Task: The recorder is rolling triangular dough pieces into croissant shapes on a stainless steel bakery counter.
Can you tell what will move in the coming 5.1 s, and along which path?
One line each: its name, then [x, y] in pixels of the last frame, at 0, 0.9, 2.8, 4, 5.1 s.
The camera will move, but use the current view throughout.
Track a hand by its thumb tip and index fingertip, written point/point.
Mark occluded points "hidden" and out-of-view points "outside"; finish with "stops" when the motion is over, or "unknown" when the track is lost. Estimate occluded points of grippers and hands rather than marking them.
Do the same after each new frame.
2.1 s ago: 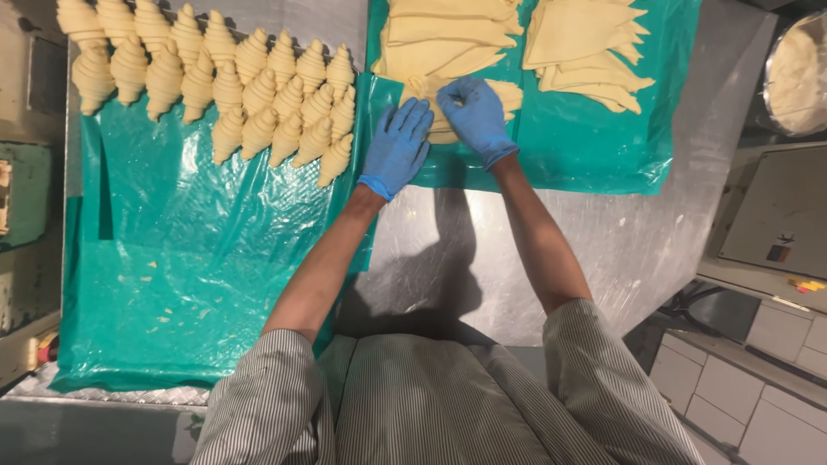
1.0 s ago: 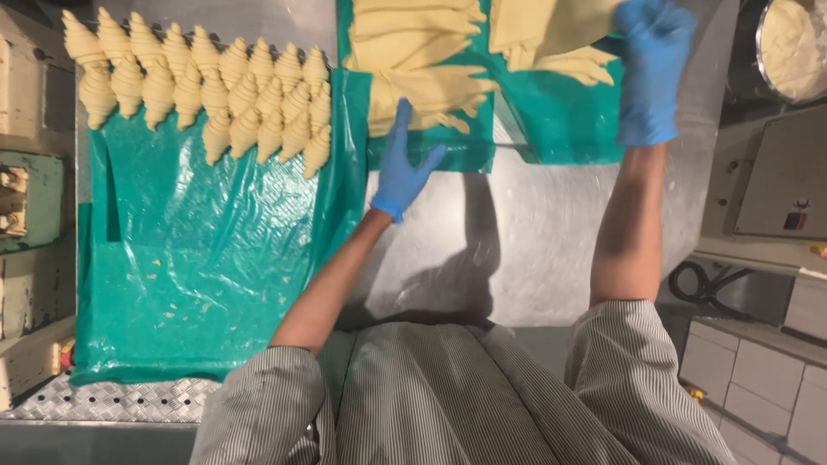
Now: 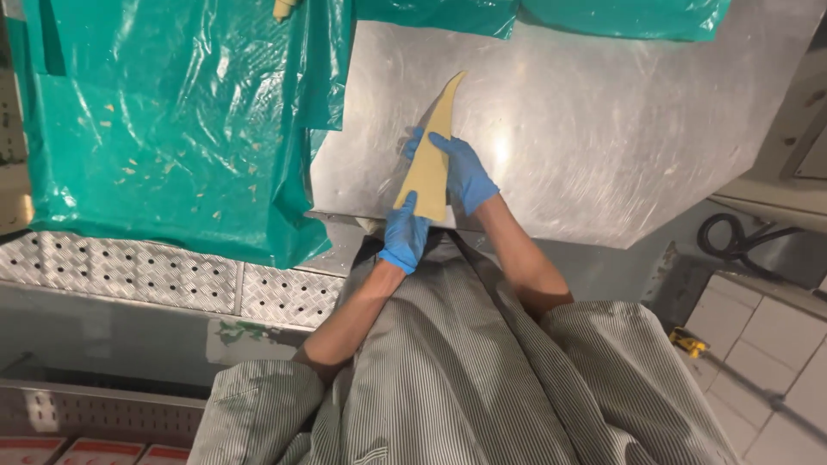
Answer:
triangular croissant dough piece: [429, 161] [438, 146] [442, 102] [445, 118] [444, 121]
left hand: [410, 194]/[415, 183] [444, 224]/[451, 184] [425, 219]/[423, 176] [429, 214]/[439, 166] [440, 205]/[438, 161]
right hand: [432, 133]/[412, 132] [440, 97]/[432, 99] outside [430, 207]/[445, 167] [440, 188]/[446, 166]

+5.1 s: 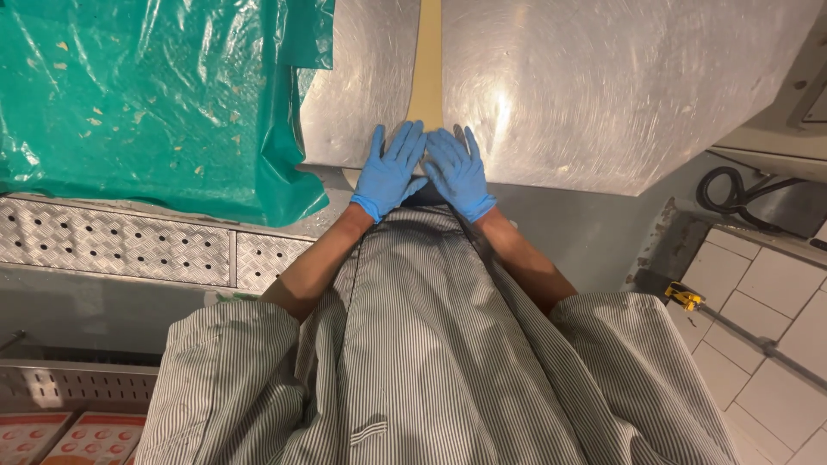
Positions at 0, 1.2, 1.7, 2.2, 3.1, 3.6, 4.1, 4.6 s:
triangular croissant dough piece: [426, 88] [419, 98] [420, 98] [419, 95] [406, 84] [431, 105] [447, 125] [452, 144]
left hand: [425, 181]/[422, 133] [410, 150]/[418, 127] [411, 137]/[415, 119] [412, 132]/[414, 108] [401, 107]/[395, 69] [409, 116]/[420, 80] [433, 141]/[440, 98] [440, 163]/[452, 116]
right hand: [425, 162]/[430, 139] [423, 148]/[425, 133] [425, 144]/[429, 125] [422, 133]/[427, 109] [398, 126]/[400, 62] [439, 125]/[452, 113] [453, 148]/[474, 139] [466, 180]/[487, 155]

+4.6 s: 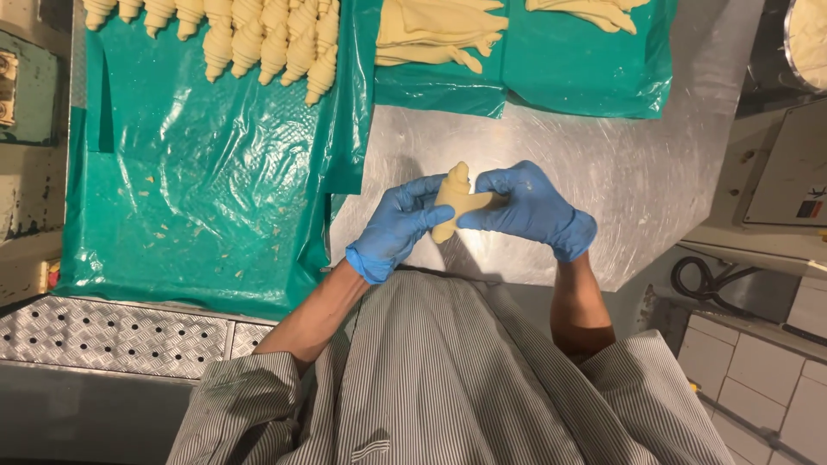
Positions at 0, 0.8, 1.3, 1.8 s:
right hand: [465, 224]/[480, 208] [474, 219]/[493, 209] [480, 212]/[500, 207] [483, 211]/[500, 206]

